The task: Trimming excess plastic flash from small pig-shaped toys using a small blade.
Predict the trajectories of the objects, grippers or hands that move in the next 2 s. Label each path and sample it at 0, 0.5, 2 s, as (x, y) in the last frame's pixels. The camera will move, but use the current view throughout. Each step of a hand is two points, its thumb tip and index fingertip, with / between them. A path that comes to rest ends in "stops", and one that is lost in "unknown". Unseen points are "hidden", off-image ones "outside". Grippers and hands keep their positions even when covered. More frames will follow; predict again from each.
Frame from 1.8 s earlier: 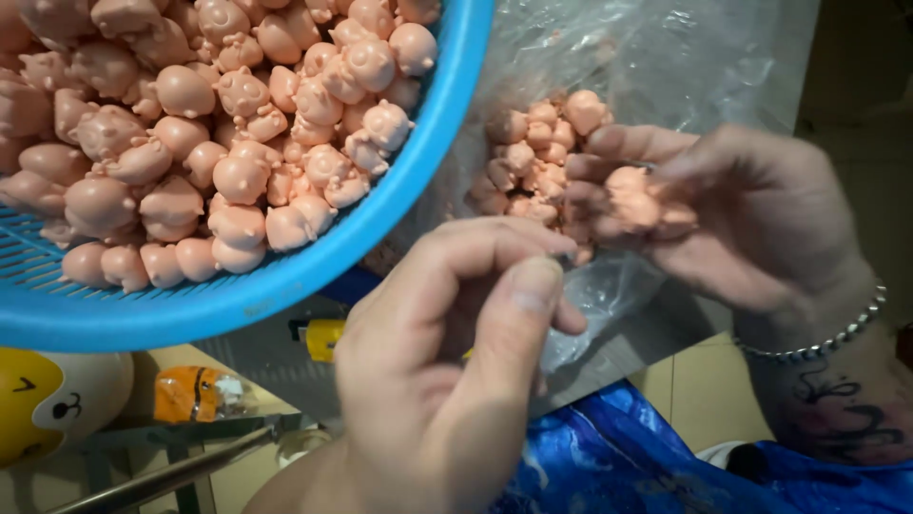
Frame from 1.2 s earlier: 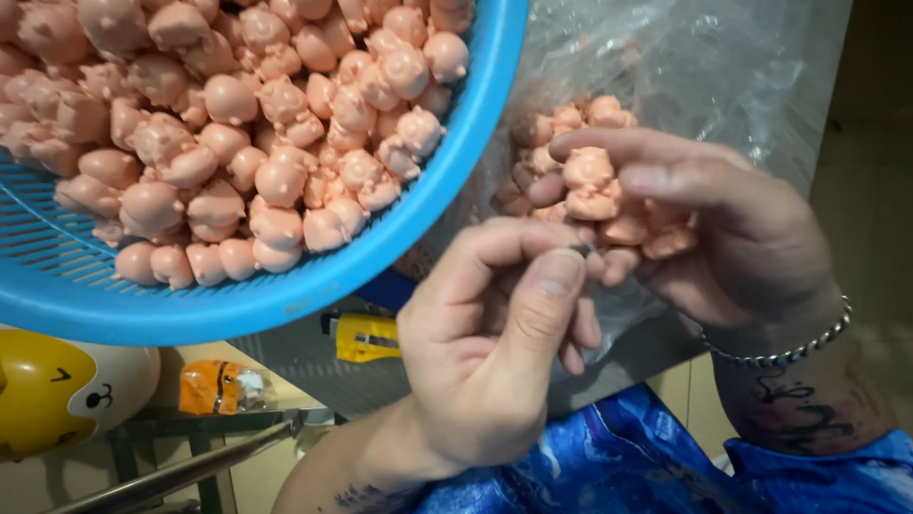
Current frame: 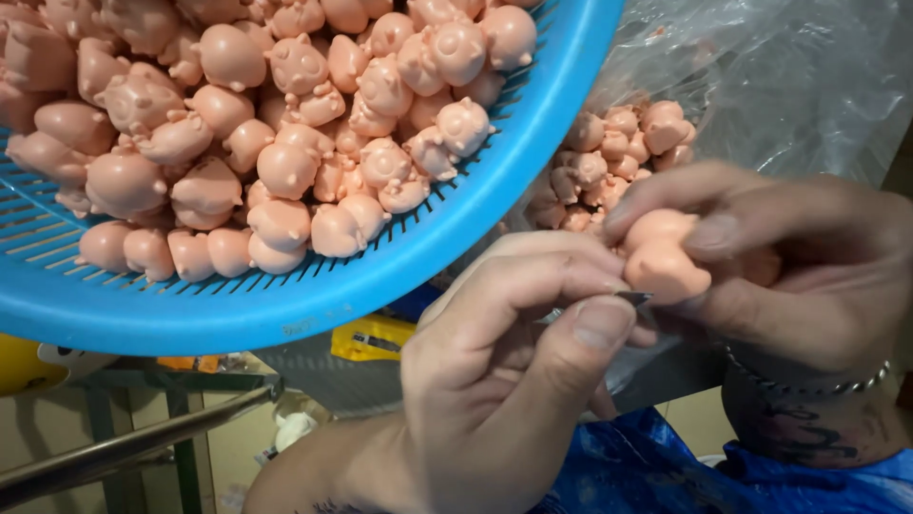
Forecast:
small metal blade: (632, 298) (609, 271) (595, 270)
left hand: (604, 323)/(612, 284) (577, 292)/(594, 274) (571, 284)/(592, 285)
right hand: (696, 309)/(708, 240) (655, 277)/(697, 213) (642, 270)/(671, 200)

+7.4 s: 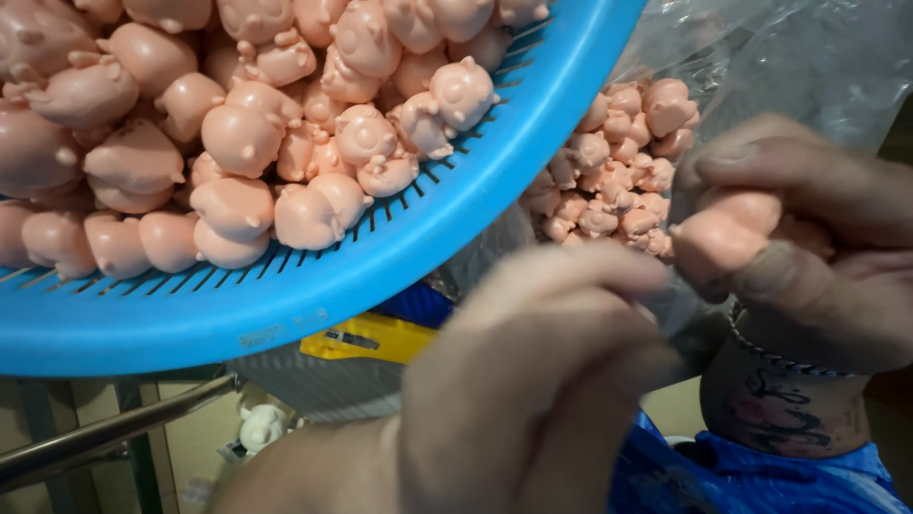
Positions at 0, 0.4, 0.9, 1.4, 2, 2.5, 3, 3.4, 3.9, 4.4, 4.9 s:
small metal blade: hidden (641, 301) (624, 269) (621, 266) (620, 270) (623, 279) (618, 277) (615, 284) (619, 293) (626, 290) (633, 287)
pink plastic pig toy: (723, 237) (693, 264) (679, 258) (676, 259) (676, 267) (675, 268) (670, 268) (671, 273) (677, 277) (675, 256) (682, 252)
pink plastic pig toy: (806, 240) (768, 257) (746, 265) (741, 265) (746, 272) (744, 272) (737, 270) (737, 273) (745, 276) (745, 258) (752, 260)
left hand: (649, 358)/(636, 320) (633, 326)/(625, 286) (601, 311)/(598, 281) (592, 303)/(589, 280) (593, 301)/(593, 284) (598, 303)/(603, 288) (601, 296)/(606, 281) (602, 304)/(613, 288) (611, 312)/(619, 301) (638, 335)/(663, 317) (599, 309)/(623, 302)
right hand: (736, 270)/(705, 170) (727, 285)/(690, 200) (698, 311)/(646, 198) (686, 303)/(643, 201) (689, 313)/(642, 217) (679, 308)/(640, 220) (672, 311)/(635, 221) (674, 316)/(636, 227) (678, 325)/(637, 235) (682, 302)/(648, 210) (690, 304)/(675, 195)

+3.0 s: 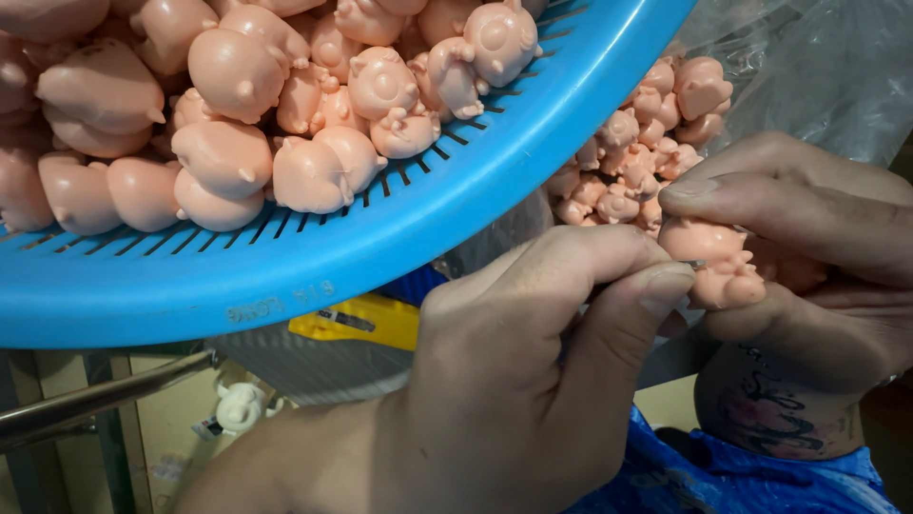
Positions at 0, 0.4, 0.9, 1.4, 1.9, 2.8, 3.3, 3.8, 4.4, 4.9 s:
small metal blade: (695, 266) (690, 274) (697, 284) (702, 281) (707, 278) (687, 276) (690, 297) (692, 271) stops
pink plastic pig toy: (713, 261) (714, 267) (720, 271) (720, 248) (727, 245) (713, 247) (714, 252) (719, 230) (724, 218) (719, 219)
pink plastic pig toy: (792, 267) (791, 271) (800, 274) (802, 255) (808, 257) (795, 252) (796, 256) (805, 238) (806, 229) (803, 228)
left hand: (673, 287)/(677, 270) (673, 296)/(687, 278) (685, 305)/(695, 293) (709, 333)/(747, 314) (667, 301)/(687, 294) (654, 299)/(685, 289) (653, 304)/(683, 295) (652, 290)/(677, 287) (658, 295)/(678, 290) (652, 284)/(675, 281)
right hand: (711, 308)/(676, 209) (713, 313)/(677, 215) (718, 323)/(677, 224) (724, 298)/(692, 197) (729, 301)/(726, 182) (713, 300)/(720, 187) (719, 298)/(718, 185) (719, 285)/(721, 164) (732, 292)/(711, 150) (726, 293)/(705, 155)

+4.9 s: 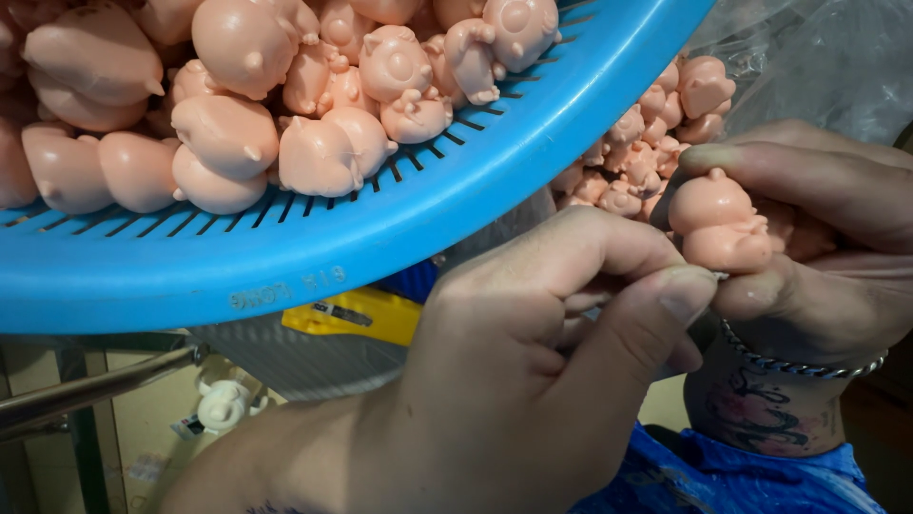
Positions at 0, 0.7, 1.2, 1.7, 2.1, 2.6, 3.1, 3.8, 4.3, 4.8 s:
small metal blade: (719, 276) (728, 263) (712, 252) (724, 266) (705, 253) (703, 245) (697, 253) (712, 259) (718, 272) (714, 265)
pink plastic pig toy: (720, 224) (754, 228) (749, 224) (744, 232) (713, 249) (707, 244) (704, 248) (714, 249) (714, 251) (716, 257)
pink plastic pig toy: (803, 234) (810, 237) (816, 240) (824, 250) (765, 249) (762, 246) (756, 249) (764, 249) stops
left hand: (674, 286)/(692, 284) (680, 285)/(701, 269) (666, 280)/(692, 248) (668, 297)/(673, 283) (636, 286)/(643, 273) (626, 286)/(639, 275) (626, 282)/(638, 271) (636, 281)/(653, 272) (644, 277)/(657, 273) (637, 284)/(656, 282)
right hand: (727, 297)/(707, 161) (746, 245)/(755, 163) (700, 293)/(731, 171) (747, 282)/(745, 171) (750, 275)/(717, 210) (739, 278)/(721, 209) (736, 283)/(707, 217) (749, 283)/(716, 214) (750, 284)/(714, 211) (754, 292)/(713, 215)

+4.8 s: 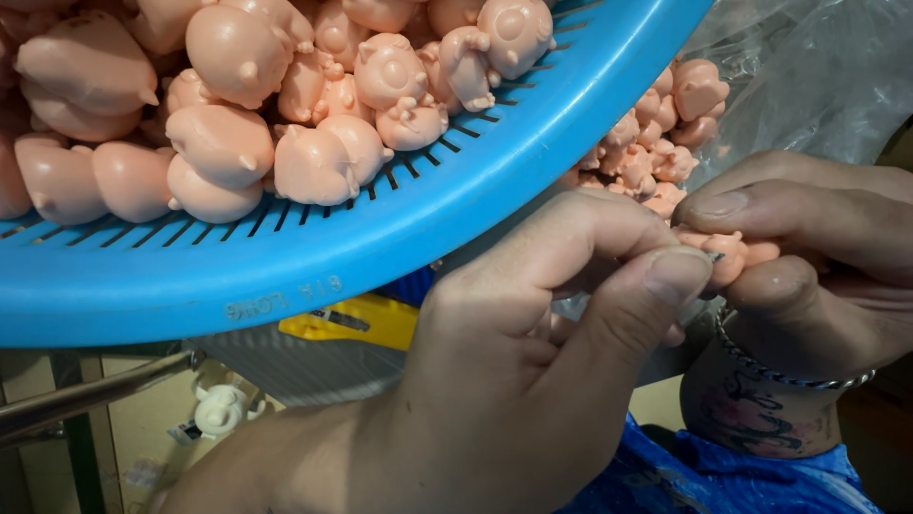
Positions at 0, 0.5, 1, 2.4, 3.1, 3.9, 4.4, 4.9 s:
small metal blade: (715, 257) (725, 268) (727, 268) (695, 239) (706, 250) (712, 269) (729, 261) (718, 258)
pink plastic pig toy: (715, 253) (718, 252) (716, 250) (723, 257) (679, 153) stops
pink plastic pig toy: (763, 253) (764, 254) (762, 252) hidden (751, 222) (770, 231) (741, 246) (735, 241)
pink plastic pig toy: hidden hidden hidden hidden hidden (834, 253) (804, 253) (796, 252)
left hand: (638, 276)/(656, 275) (649, 270)/(666, 269) (650, 271)/(671, 272) (664, 268)/(677, 249) (668, 273)/(673, 258) (691, 285)/(694, 271) (687, 284)/(698, 283) (679, 278)/(693, 287)
right hand: (750, 289)/(710, 213) (752, 290)/(715, 213) (754, 286)/(717, 212) (721, 310)/(771, 234) (892, 173)/(720, 179) (758, 273)/(831, 150) (734, 276)/(796, 191) (729, 275)/(782, 190)

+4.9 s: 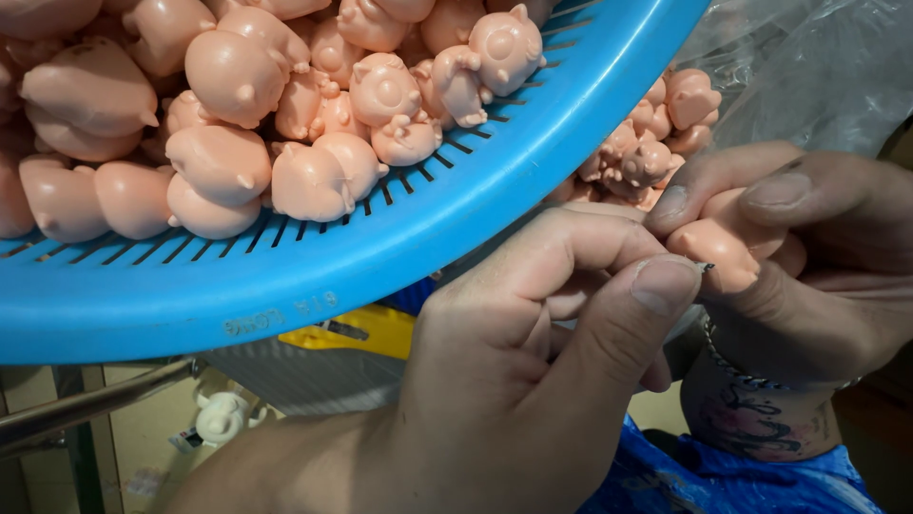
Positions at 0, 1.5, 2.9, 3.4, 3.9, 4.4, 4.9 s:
small metal blade: (705, 267) (718, 297) (705, 282) (692, 273) (695, 272) (697, 277) (711, 283)
right hand: (723, 279)/(772, 194) (706, 274)/(755, 208) (702, 267)/(751, 204) (711, 279)/(748, 207) (708, 271)/(752, 205) (711, 279)/(752, 210) (712, 277)/(758, 204)

